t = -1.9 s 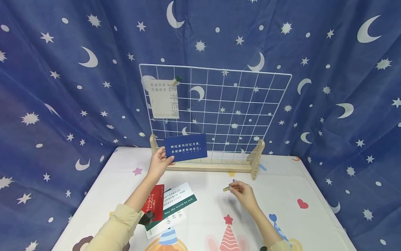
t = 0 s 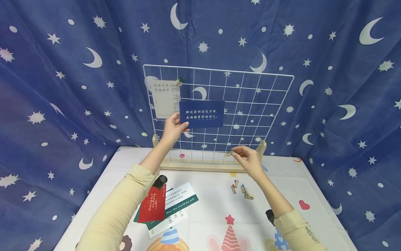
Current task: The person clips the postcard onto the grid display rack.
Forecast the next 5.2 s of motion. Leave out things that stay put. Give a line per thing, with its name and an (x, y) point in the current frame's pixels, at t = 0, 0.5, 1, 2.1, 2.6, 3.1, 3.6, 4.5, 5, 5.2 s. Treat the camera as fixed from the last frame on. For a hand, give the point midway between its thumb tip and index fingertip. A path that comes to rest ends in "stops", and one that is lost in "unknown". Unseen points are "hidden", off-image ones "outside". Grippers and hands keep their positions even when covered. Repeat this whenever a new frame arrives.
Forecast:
navy blue postcard: (202, 114) (202, 109) (205, 104) (204, 99) stops
wooden clip with teal heart: (229, 154) (230, 142) (234, 123) (234, 85) (231, 86) stops
left hand: (184, 117) (184, 112) (188, 107) (187, 103) (187, 103) (190, 101) (189, 99) (181, 101) (182, 103) (182, 107)
right hand: (232, 152) (233, 139) (237, 121) (237, 82) (234, 81) (229, 81) (229, 80) (235, 82) (237, 85) (237, 90)

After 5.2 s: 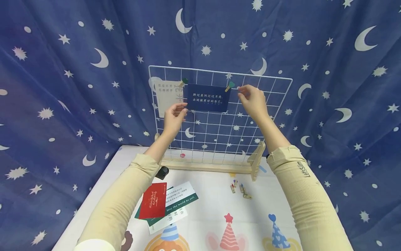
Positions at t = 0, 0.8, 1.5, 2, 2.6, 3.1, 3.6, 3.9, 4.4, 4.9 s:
left hand: (186, 107) (182, 117) (174, 133) (170, 146) (164, 164) (161, 175) (154, 186) (152, 189) (157, 197) (156, 199)
right hand: (238, 92) (240, 109) (241, 129) (242, 144) (239, 161) (239, 172) (241, 175) (245, 178) (245, 179) (244, 182)

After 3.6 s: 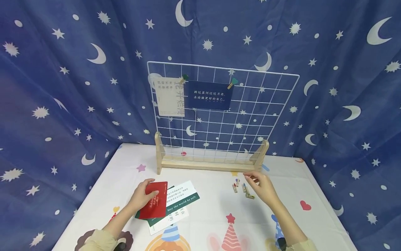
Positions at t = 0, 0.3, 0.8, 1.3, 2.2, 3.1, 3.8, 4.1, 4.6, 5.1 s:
red postcard: (154, 200) (154, 200) (155, 199) (155, 199) (156, 196) (156, 196) (159, 195) (159, 193) (157, 193) (159, 191)
left hand: (154, 186) (153, 188) (157, 197) (157, 199) (151, 198) (151, 199) (153, 199) (148, 192) (145, 197) (149, 198)
right hand: (244, 176) (247, 178) (248, 180) (246, 182) (240, 185) (235, 181) (235, 184) stops

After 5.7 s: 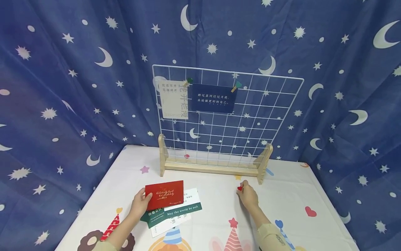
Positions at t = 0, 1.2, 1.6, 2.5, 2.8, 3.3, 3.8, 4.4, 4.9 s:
red postcard: (165, 195) (172, 185) (176, 175) (186, 176) (192, 177) (200, 173) (205, 166) (212, 158) (221, 151)
wooden clip with red heart: (240, 188) (243, 188) (245, 188) (249, 188) (249, 189) (253, 191) (256, 190) (257, 189) (259, 183)
left hand: (151, 191) (158, 186) (162, 177) (172, 175) (178, 176) (186, 173) (191, 167) (198, 162) (206, 154)
right hand: (239, 189) (242, 188) (245, 189) (248, 189) (248, 190) (254, 190) (257, 190) (260, 189) (261, 182)

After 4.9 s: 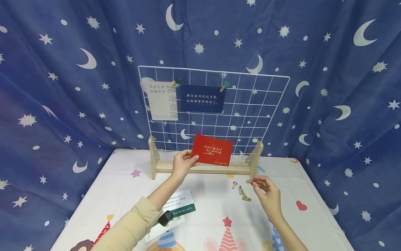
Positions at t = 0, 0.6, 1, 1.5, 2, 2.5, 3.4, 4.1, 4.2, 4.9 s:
red postcard: (212, 151) (217, 138) (226, 135) (235, 130) (243, 118) (248, 111) (250, 104) stops
wooden clip with red heart: (251, 181) (249, 177) (253, 172) (260, 152) (273, 120) (280, 94) (277, 88) (274, 89) stops
left hand: (197, 155) (203, 144) (210, 138) (217, 133) (224, 123) (229, 115) (232, 110) stops
right hand: (253, 180) (251, 176) (255, 173) (264, 152) (278, 120) (284, 92) (281, 85) (275, 86) stops

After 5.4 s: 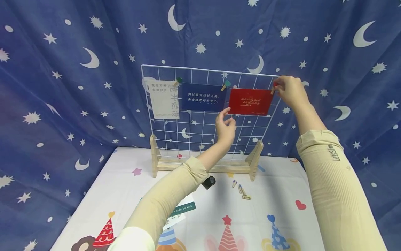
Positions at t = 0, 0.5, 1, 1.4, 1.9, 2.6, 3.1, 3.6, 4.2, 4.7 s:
left hand: (231, 114) (225, 117) (223, 119) (213, 119) (204, 120) (185, 131) (173, 147) (166, 160) (161, 174) (163, 185)
right hand: (275, 85) (281, 83) (281, 88) (277, 92) (277, 104) (274, 125) (270, 141) (265, 158) (264, 171) (262, 178)

